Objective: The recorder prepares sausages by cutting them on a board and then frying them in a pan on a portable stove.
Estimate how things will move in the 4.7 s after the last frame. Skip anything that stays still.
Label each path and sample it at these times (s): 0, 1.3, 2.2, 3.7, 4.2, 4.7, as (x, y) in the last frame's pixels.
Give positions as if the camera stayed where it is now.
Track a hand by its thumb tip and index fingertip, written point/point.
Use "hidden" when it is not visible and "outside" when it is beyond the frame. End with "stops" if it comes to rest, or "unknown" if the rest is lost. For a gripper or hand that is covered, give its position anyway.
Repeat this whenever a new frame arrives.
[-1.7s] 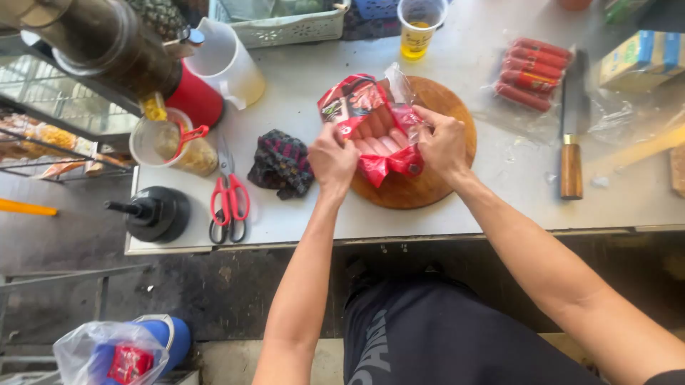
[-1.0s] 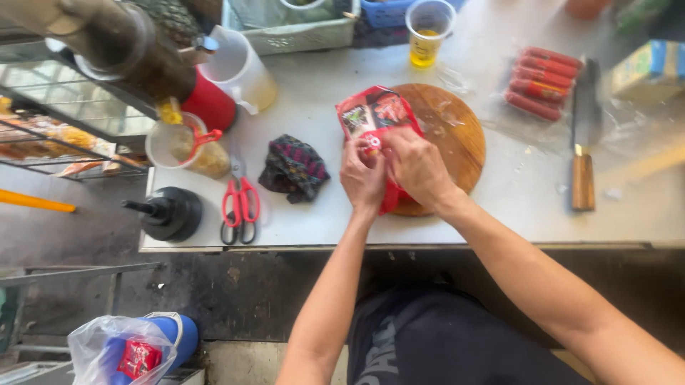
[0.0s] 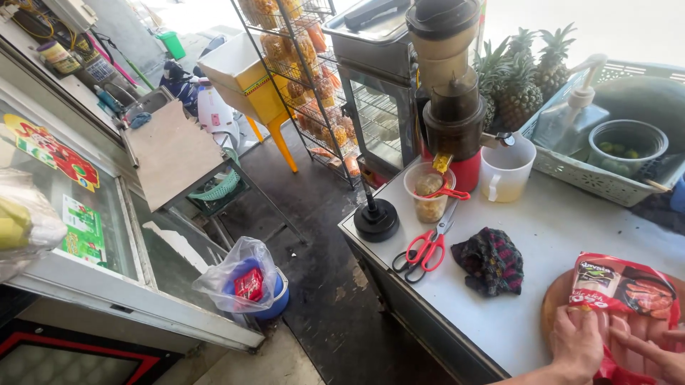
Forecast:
red plastic sausage package: (623, 305) (537, 257) (547, 267) (575, 264) (563, 270) (578, 276)
left hand: (587, 311)/(576, 312) (518, 234)/(524, 240) (544, 268)/(518, 264) (562, 236)/(553, 240) (554, 220)/(574, 240) (559, 219)/(571, 244)
right hand: (620, 333)/(638, 335) (663, 272)/(668, 279) (565, 271)/(568, 268) (523, 272)/(509, 256) (578, 275)/(593, 243) (557, 283)/(578, 250)

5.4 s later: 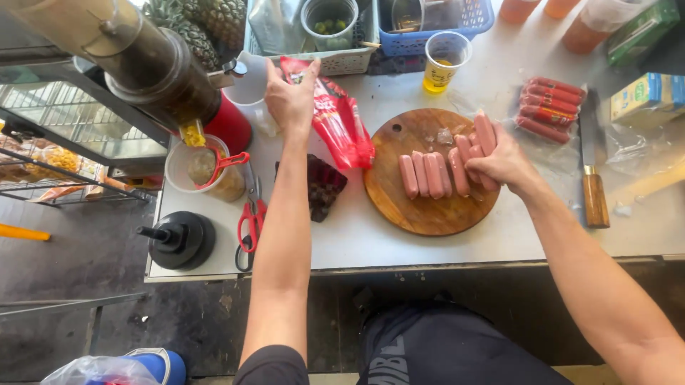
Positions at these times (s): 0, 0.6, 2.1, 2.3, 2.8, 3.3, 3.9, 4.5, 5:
wooden-handled kitchen knife: (591, 158) (591, 158) (587, 151) (579, 139) (417, 194) (412, 196) (415, 192) (424, 193) (406, 189)
pink sausage: (408, 176) (406, 158) (389, 178) (398, 178) (393, 178) (394, 178) (398, 171) (390, 173) (390, 179)
pink sausage: (485, 134) (449, 143) (438, 111) stops
pair of pink sausages: (470, 153) hidden (458, 132) stops
pink sausage: (485, 174) hidden (472, 162) stops
left hand: (322, 63)/(279, 59) (461, 203)/(459, 149) (400, 189)/(394, 177) (402, 191)/(400, 180) (399, 195)/(399, 183) (401, 198)/(402, 190) (404, 196)/(405, 190) (394, 187)/(394, 178) (397, 199)/(396, 189)
right hand: (470, 163)/(477, 126) (455, 162)/(460, 141) (584, 178)/(593, 152) (569, 156)/(587, 135) (426, 208)/(422, 200) (423, 210)/(417, 198) (423, 205)/(417, 194) (432, 206)/(425, 196) (416, 204)/(408, 192)

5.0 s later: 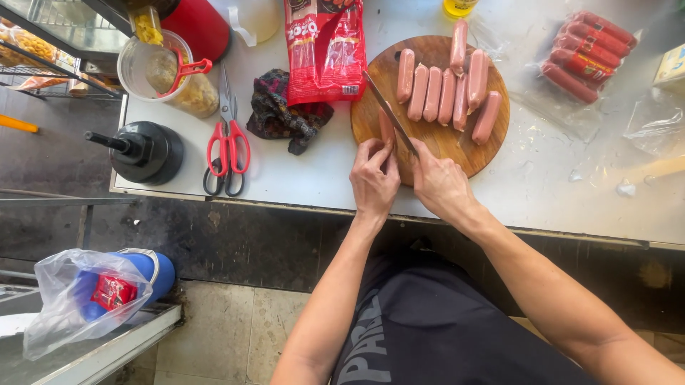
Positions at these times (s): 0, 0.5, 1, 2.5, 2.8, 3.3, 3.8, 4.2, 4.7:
wooden-handled kitchen knife: (406, 140) (406, 152) (460, 139) (421, 139) (424, 143) (424, 151) (444, 144) (438, 150) (416, 137)
pink sausage: (386, 127) (388, 122) (383, 90) (374, 79) stops
pink sausage: (406, 76) (406, 76) (406, 76) (407, 123) (408, 120) (406, 115) (404, 116) (405, 124) (399, 126)
left hand: (393, 151)/(393, 139) (395, 156)/(397, 143) (389, 103)/(378, 90) (409, 154)/(414, 137) (407, 151)/(410, 135) (408, 146)/(410, 132) (412, 133)/(398, 127) (410, 136)/(397, 122) (406, 152)/(407, 142)
right hand: (413, 160)/(407, 144) (417, 174)/(408, 155) (457, 150)/(450, 136) (427, 158)/(421, 140) (430, 163)/(423, 144) (436, 171)/(426, 151) (449, 162)/(443, 147) (444, 167)/(439, 154) (423, 157)/(417, 140)

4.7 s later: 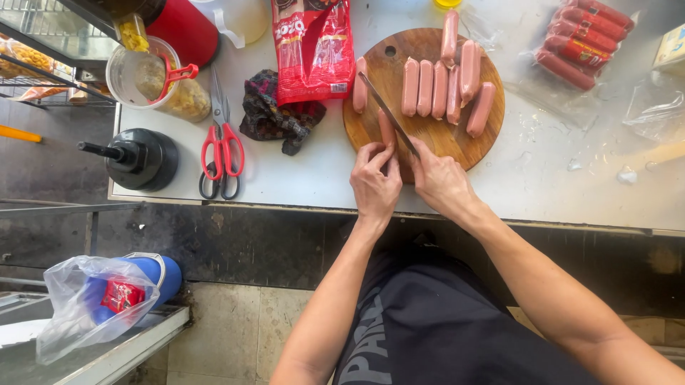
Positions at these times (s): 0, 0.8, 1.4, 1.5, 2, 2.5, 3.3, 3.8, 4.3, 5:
wooden-handled kitchen knife: (405, 139) (419, 146) (459, 144) (451, 147) (426, 152) (414, 145) (438, 151) (424, 154) (412, 143) (457, 140)
pink sausage: (386, 129) (386, 114) (376, 61) stops
pink sausage: (410, 87) (410, 87) (412, 108) (412, 126) (401, 133) (398, 126) (392, 125) (397, 133) (395, 121) (404, 102)
left hand: (395, 154)/(396, 144) (390, 140)/(388, 130) (417, 114)/(412, 108) (411, 138)/(406, 128) (408, 146)/(408, 137) (402, 161)/(406, 146) (402, 139)/(388, 134) (401, 140)/(398, 134) (395, 150)/(394, 138) (415, 118)/(399, 114)
right hand: (412, 159)/(406, 142) (425, 162)/(416, 144) (461, 160)/(456, 146) (451, 162)/(447, 148) (432, 170)/(426, 152) (423, 164)/(415, 145) (442, 168)/(437, 153) (429, 169)/(423, 152) (415, 160)/(407, 141) (456, 152)/(450, 137)

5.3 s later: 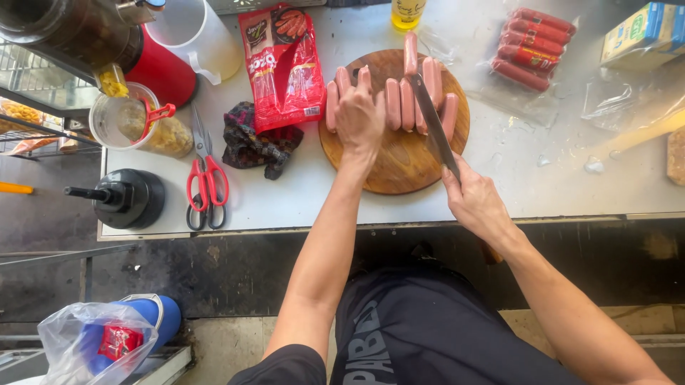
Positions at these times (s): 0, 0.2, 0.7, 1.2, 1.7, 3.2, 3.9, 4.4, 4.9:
wooden-handled kitchen knife: (446, 156) (445, 160) (411, 161) (404, 159) (416, 160) (404, 168) (454, 155) (457, 152) (419, 148)
pink sausage: (393, 104) (392, 108) (390, 143) (390, 140) (390, 139) (388, 140) (345, 141) stops
pink sausage: (408, 105) (408, 105) (408, 105) (408, 105) (408, 105) (408, 105) (408, 105) (404, 106) (396, 132)
left hand: (379, 92)/(365, 66) (401, 118)/(391, 103) (396, 155)/(397, 148) (394, 166)/(394, 155) (401, 161)/(400, 154) (390, 168)/(391, 156) (352, 150)/(338, 141) (416, 117)/(404, 97) (403, 149)/(403, 135)
right hand: (446, 175)/(443, 157) (444, 173)/(437, 157) (416, 180)/(409, 159) (409, 176)/(403, 157) (420, 179)/(414, 160) (412, 184)/(403, 164) (453, 167)/(448, 155) (456, 163)/(450, 157) (424, 163)/(417, 148)

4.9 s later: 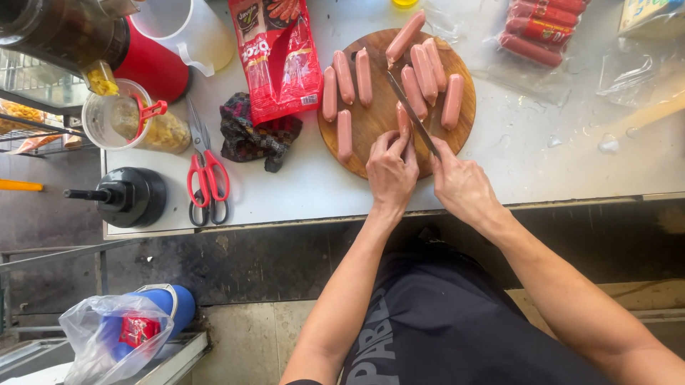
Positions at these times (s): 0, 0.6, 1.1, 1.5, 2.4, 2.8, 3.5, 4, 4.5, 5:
wooden-handled kitchen knife: (428, 141) (420, 139) (437, 146) (441, 149) (420, 143) (416, 148) (415, 154) (463, 138) (458, 148) (432, 145)
pink sausage: (404, 124) (405, 120) (402, 118) (408, 126) (401, 133) (401, 128) (403, 127) (370, 139) (361, 141) (361, 141)
pink sausage: (414, 93) (414, 93) (414, 93) (414, 93) (414, 93) (414, 93) (414, 93) (414, 93) (411, 103) (412, 130)
left hand: (412, 142)/(411, 127) (409, 152)/(409, 137) (421, 143)/(417, 128) (417, 145)/(402, 149) (407, 155)/(407, 139) (406, 159)/(404, 144) (409, 158)/(406, 145) (377, 151)/(367, 145) (422, 118)/(408, 104) (417, 152)/(419, 140)
right hand: (434, 157)/(426, 141) (428, 156)/(419, 137) (440, 161)/(432, 143) (445, 164)/(438, 148) (427, 160)/(419, 139) (422, 165)/(414, 145) (423, 173)/(416, 155) (461, 153)/(456, 138) (458, 161)/(452, 147) (437, 163)/(431, 142)

